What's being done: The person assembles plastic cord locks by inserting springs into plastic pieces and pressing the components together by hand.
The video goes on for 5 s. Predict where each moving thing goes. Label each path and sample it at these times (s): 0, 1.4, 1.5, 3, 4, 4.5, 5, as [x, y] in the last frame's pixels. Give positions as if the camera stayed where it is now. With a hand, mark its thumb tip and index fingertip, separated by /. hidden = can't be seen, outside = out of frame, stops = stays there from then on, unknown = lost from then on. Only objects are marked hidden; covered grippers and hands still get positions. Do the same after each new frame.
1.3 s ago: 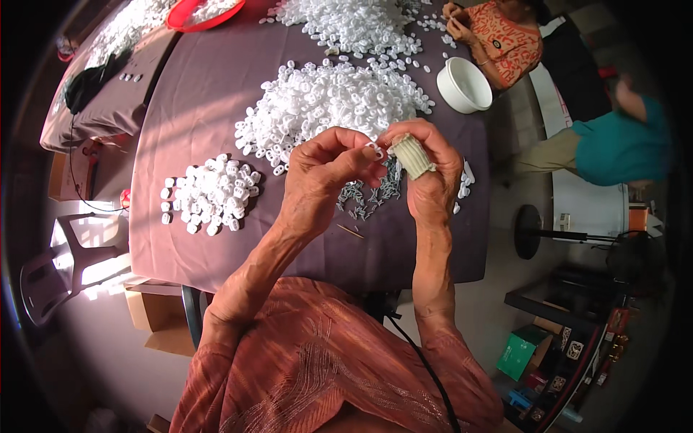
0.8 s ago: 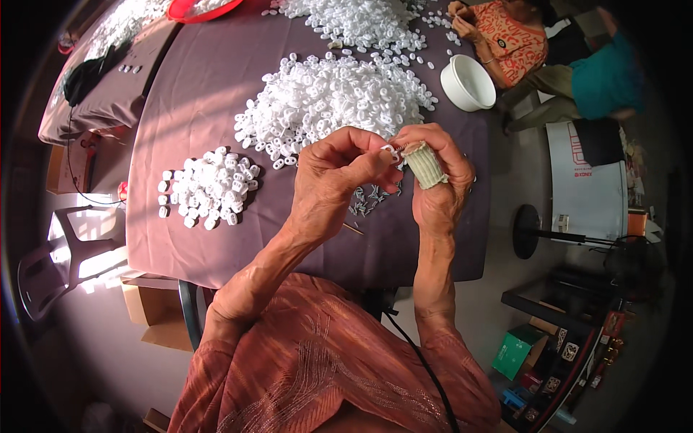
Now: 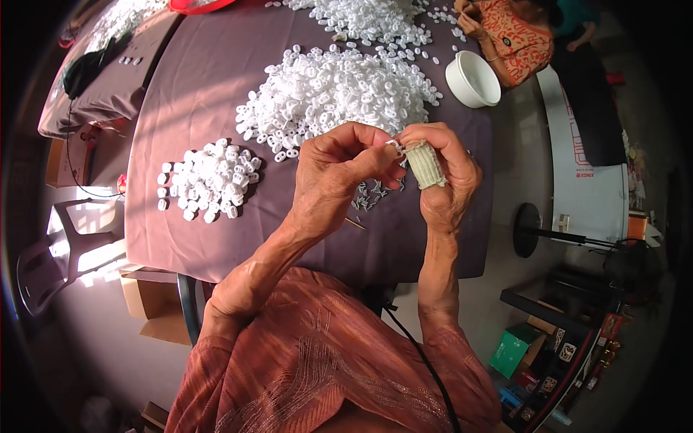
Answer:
white plastic cord lock plunger: [394, 145] [328, 107] [328, 107] [361, 134] [366, 134] [376, 140] [377, 138]
white plastic cord lock housing: hidden hidden hidden [376, 136] [380, 138] [403, 129] [400, 129]
left hand: [388, 146]/[391, 150] [327, 114]/[328, 108] [327, 114]/[329, 107] [362, 140]/[366, 136] [367, 138]/[368, 135] [379, 144]/[379, 146] [382, 143]/[381, 145]
right hand: [421, 161]/[410, 138] [361, 163]/[358, 157] [360, 163]/[359, 157] [404, 156]/[393, 128] [394, 152]/[388, 132] [416, 138]/[413, 120] [418, 141]/[413, 120]

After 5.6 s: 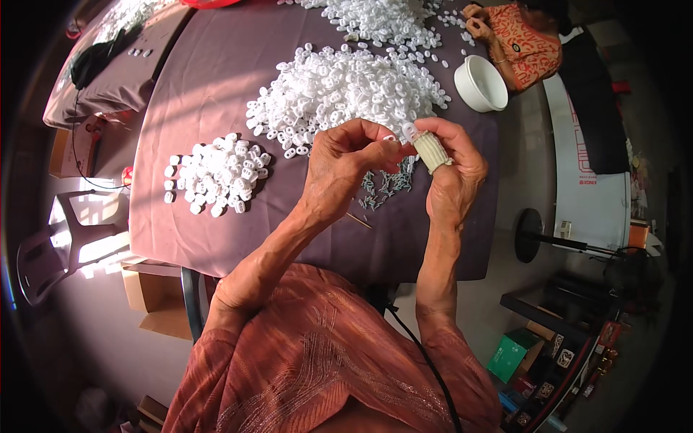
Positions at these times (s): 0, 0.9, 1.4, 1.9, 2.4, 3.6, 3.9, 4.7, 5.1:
white plastic cord lock housing: [409, 130] [407, 132] [403, 133] [403, 133] [401, 133] [398, 136] [397, 135] [395, 138] [393, 143]
left hand: [394, 142]/[393, 144] [393, 143]/[393, 145] [392, 144]/[394, 145] [393, 143]/[395, 145] [393, 141]/[395, 141] [387, 141]/[389, 136] [389, 142]/[389, 138] [382, 133]/[386, 140] [380, 130]/[386, 138]
right hand: [427, 150]/[421, 124] [420, 150]/[418, 126] [419, 150]/[415, 127] [419, 150]/[415, 127] [421, 155]/[411, 125] [415, 152]/[406, 129] [413, 151]/[406, 129] [398, 156]/[398, 125] [397, 157]/[395, 129]

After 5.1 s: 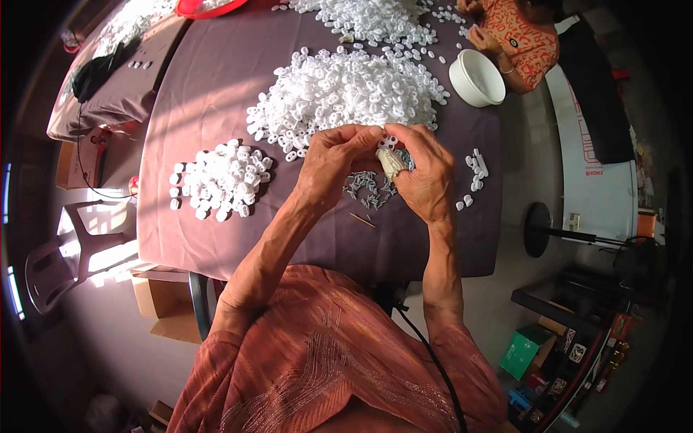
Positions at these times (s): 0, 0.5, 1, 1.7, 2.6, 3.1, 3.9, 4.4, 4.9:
white plastic cord lock plunger: [384, 139] [386, 141] [387, 145] [389, 151] [388, 156] [388, 154] hidden hidden hidden
white plastic cord lock housing: [390, 141] [391, 142] [390, 146] [392, 152] [391, 158] [391, 155] hidden hidden hidden
left hand: [376, 129]/[384, 136] [376, 134]/[382, 140] [376, 138]/[382, 143] [381, 144]/[384, 152] [380, 150]/[386, 156] [378, 145]/[385, 153] [239, 174]/[237, 173] [296, 168]/[294, 161] [351, 154]/[352, 158]
right hand: [395, 155]/[391, 126] [394, 156]/[392, 128] [403, 155]/[392, 134] [408, 160]/[394, 141] [404, 165]/[395, 147] [389, 164]/[394, 145] [381, 162]/[371, 153] [372, 169]/[371, 162] [371, 161]/[365, 152]

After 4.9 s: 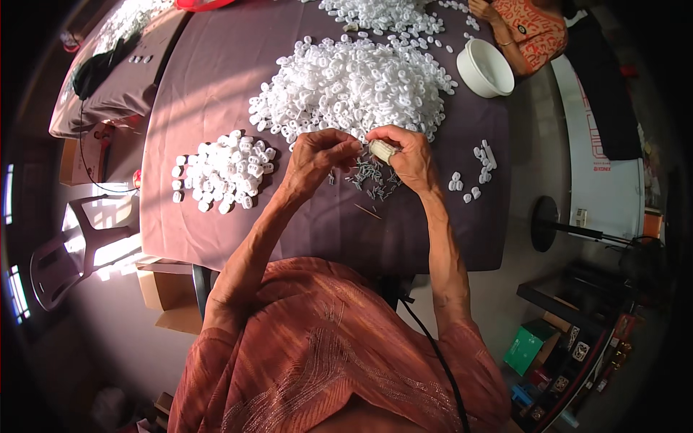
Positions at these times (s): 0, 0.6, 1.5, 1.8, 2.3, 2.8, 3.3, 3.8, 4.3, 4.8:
white plastic cord lock plunger: [364, 142] [357, 127] [403, 132] [402, 138] [401, 144] [405, 148] [360, 107] [341, 99] [346, 104] [373, 115]
small metal spring: hidden [376, 134] [411, 126] [409, 131] [410, 138] hidden hidden hidden hidden hidden
white plastic cord lock housing: hidden hidden hidden hidden hidden hidden [349, 148] [363, 140] [378, 131] [393, 122]
left hand: [355, 144]/[356, 149] [355, 129]/[358, 131] [402, 138]/[403, 137] [402, 145]/[403, 145] [401, 150]/[401, 149] [402, 155]/[404, 156] [362, 114]/[364, 114] [339, 103]/[340, 104] [347, 107]/[349, 111] [376, 123]/[375, 118]
right hand: [375, 151]/[369, 143] [387, 141]/[385, 131] [427, 142]/[414, 107] [427, 147]/[414, 112] [425, 152]/[412, 119] [421, 154]/[407, 132] [404, 131]/[397, 114] [353, 154]/[347, 148] [386, 139]/[381, 124] [400, 144]/[397, 116]

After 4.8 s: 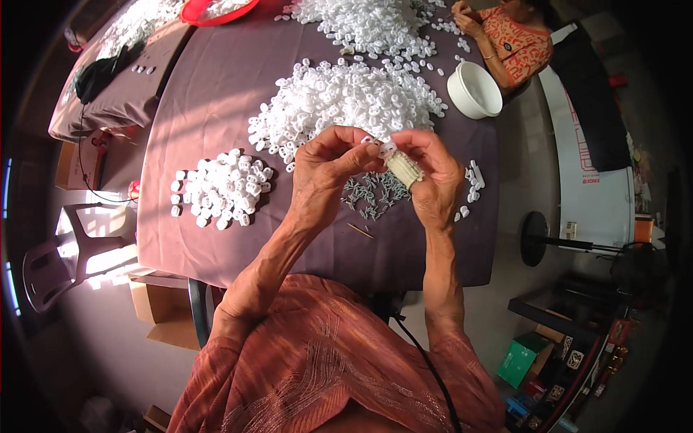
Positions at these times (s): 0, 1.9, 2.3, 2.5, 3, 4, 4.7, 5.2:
white plastic cord lock plunger: [368, 140] [394, 150] [394, 150] [392, 150] [391, 148] [391, 144] [390, 147] [391, 149]
white plastic cord lock housing: [388, 148] [409, 141] [407, 144] [407, 143] [402, 143] [397, 145] [395, 150] [394, 152]
left hand: [371, 148]/[370, 143] [399, 157]/[397, 155] [398, 158]/[400, 155] [396, 158]/[399, 156] [397, 155]/[398, 154] [384, 142]/[391, 149] stops
right hand: [392, 167]/[390, 141] [433, 156]/[414, 129] [435, 163]/[411, 132] [428, 159]/[412, 131] [426, 154]/[413, 134] [407, 161]/[401, 132] [401, 167]/[393, 133] [403, 166]/[397, 136]

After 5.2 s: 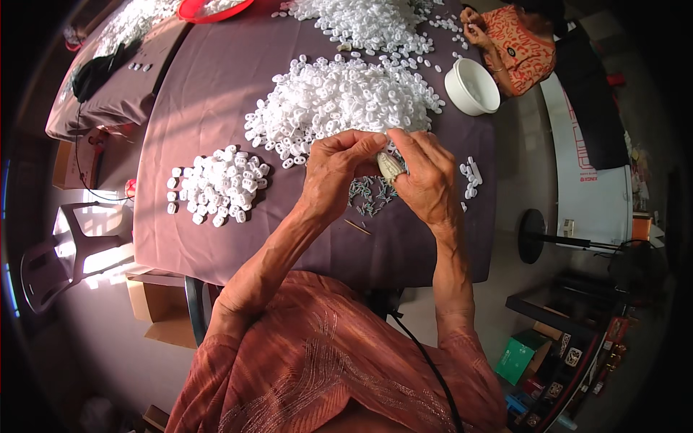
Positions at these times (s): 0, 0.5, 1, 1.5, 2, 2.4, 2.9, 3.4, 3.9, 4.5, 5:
white plastic cord lock plunger: [388, 144] [382, 143] [385, 148] [385, 148] [383, 154] [378, 154] hidden hidden hidden hidden hidden
white plastic cord lock housing: [391, 146] [387, 146] [389, 150] [389, 150] [386, 155] [381, 156] hidden hidden hidden hidden hidden
right hand: [400, 161]/[394, 131] [395, 159]/[392, 134] [406, 161]/[394, 138] [404, 159]/[394, 143] [402, 161]/[397, 154] [388, 163]/[386, 150] [368, 166]/[359, 158] [372, 169]/[358, 159] [362, 169]/[357, 163] [355, 195]/[353, 192] [370, 173]/[366, 167]

